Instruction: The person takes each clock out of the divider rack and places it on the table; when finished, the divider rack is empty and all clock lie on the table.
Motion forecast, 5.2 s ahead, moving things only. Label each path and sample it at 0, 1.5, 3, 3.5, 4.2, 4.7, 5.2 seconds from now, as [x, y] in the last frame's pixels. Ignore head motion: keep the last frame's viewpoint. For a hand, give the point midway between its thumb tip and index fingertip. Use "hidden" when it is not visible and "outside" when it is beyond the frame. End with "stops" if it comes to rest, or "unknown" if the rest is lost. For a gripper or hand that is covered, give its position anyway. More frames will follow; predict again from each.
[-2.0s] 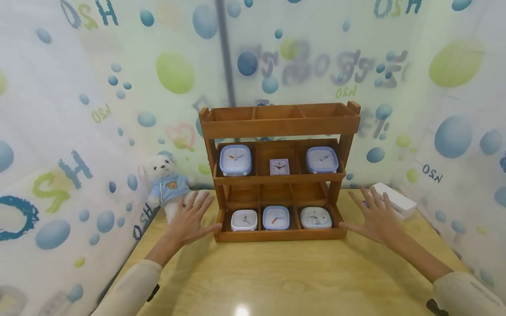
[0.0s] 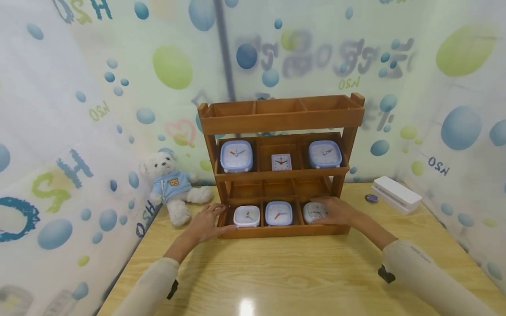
pale green rounded clock: [316, 212] [329, 209] [356, 208] stops
right hand: [307, 213] [316, 207] [345, 206] [346, 206] [326, 208] [300, 208] [281, 210]

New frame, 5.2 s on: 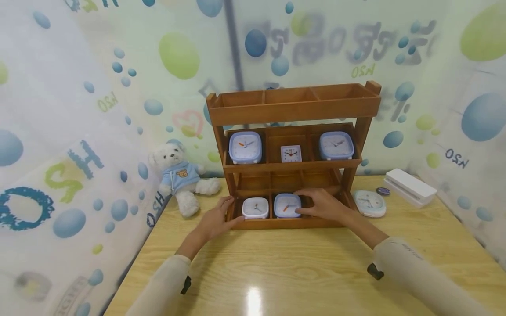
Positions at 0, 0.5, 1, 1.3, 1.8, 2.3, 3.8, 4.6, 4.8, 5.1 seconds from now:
light blue rounded clock: [287, 205] [287, 205] [287, 205] [287, 205] [292, 200] [320, 194] [406, 204] stops
right hand: [290, 203] [285, 208] [283, 207] [282, 205] [288, 202] [316, 198] [402, 207] [396, 207] [385, 204] [362, 202]

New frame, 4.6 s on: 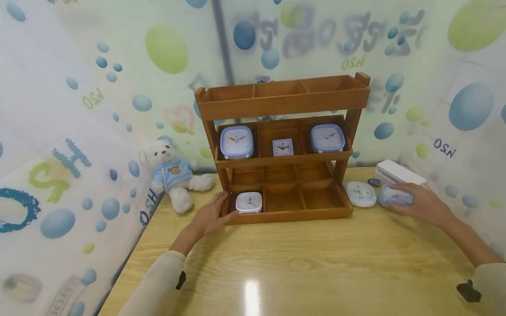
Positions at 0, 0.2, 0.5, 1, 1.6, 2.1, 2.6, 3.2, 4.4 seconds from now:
white rounded clock: [249, 202] [249, 202] [249, 202] [249, 202] [249, 202] [248, 202] [247, 202] [247, 200] [310, 185]
right hand: [387, 199] [375, 196] [353, 194] [312, 193] [264, 196] [242, 205] [240, 205] [239, 203] [300, 188]

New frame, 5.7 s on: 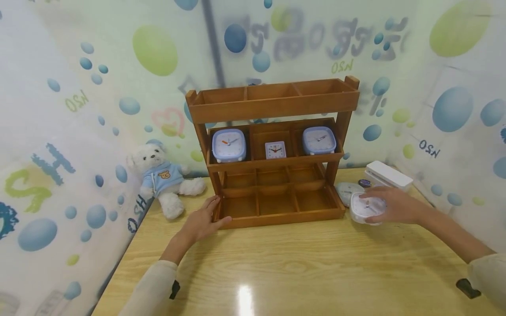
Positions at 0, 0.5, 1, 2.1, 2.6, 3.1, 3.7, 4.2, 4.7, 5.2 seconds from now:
white rounded clock: [368, 206] [362, 215] stops
large blue rounded clock: [319, 140] [319, 140] [319, 140] [319, 140] [319, 141] [318, 142] [312, 141] [313, 137] [318, 148] [356, 170]
right hand: [359, 210] [356, 219] [354, 218] [336, 154] [314, 144] [308, 144] [302, 143] [302, 139] [308, 152] [343, 172]

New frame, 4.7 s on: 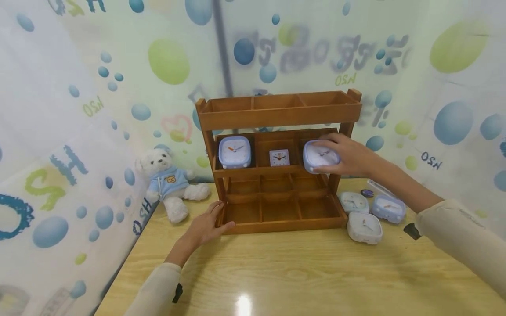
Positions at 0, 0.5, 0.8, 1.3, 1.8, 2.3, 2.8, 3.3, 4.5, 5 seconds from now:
large blue rounded clock: [321, 156] [358, 177] [375, 192] [396, 219] [397, 232] [391, 231] [378, 232] stops
right hand: [311, 159] [345, 179] [365, 196] [390, 224] [393, 234] [389, 235] [383, 220] [362, 201] [292, 157] [274, 153]

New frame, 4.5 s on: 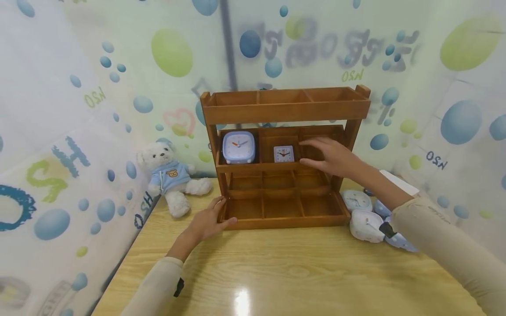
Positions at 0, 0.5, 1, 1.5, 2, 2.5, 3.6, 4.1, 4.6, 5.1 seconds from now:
small square lilac clock: [284, 154] [284, 154] [283, 154] [283, 154] [292, 149] [322, 158] [342, 222] [341, 230] [341, 237] [342, 237]
right hand: [297, 154] [279, 149] [278, 153] [278, 149] [288, 142] [319, 152] [338, 216] [336, 223] stops

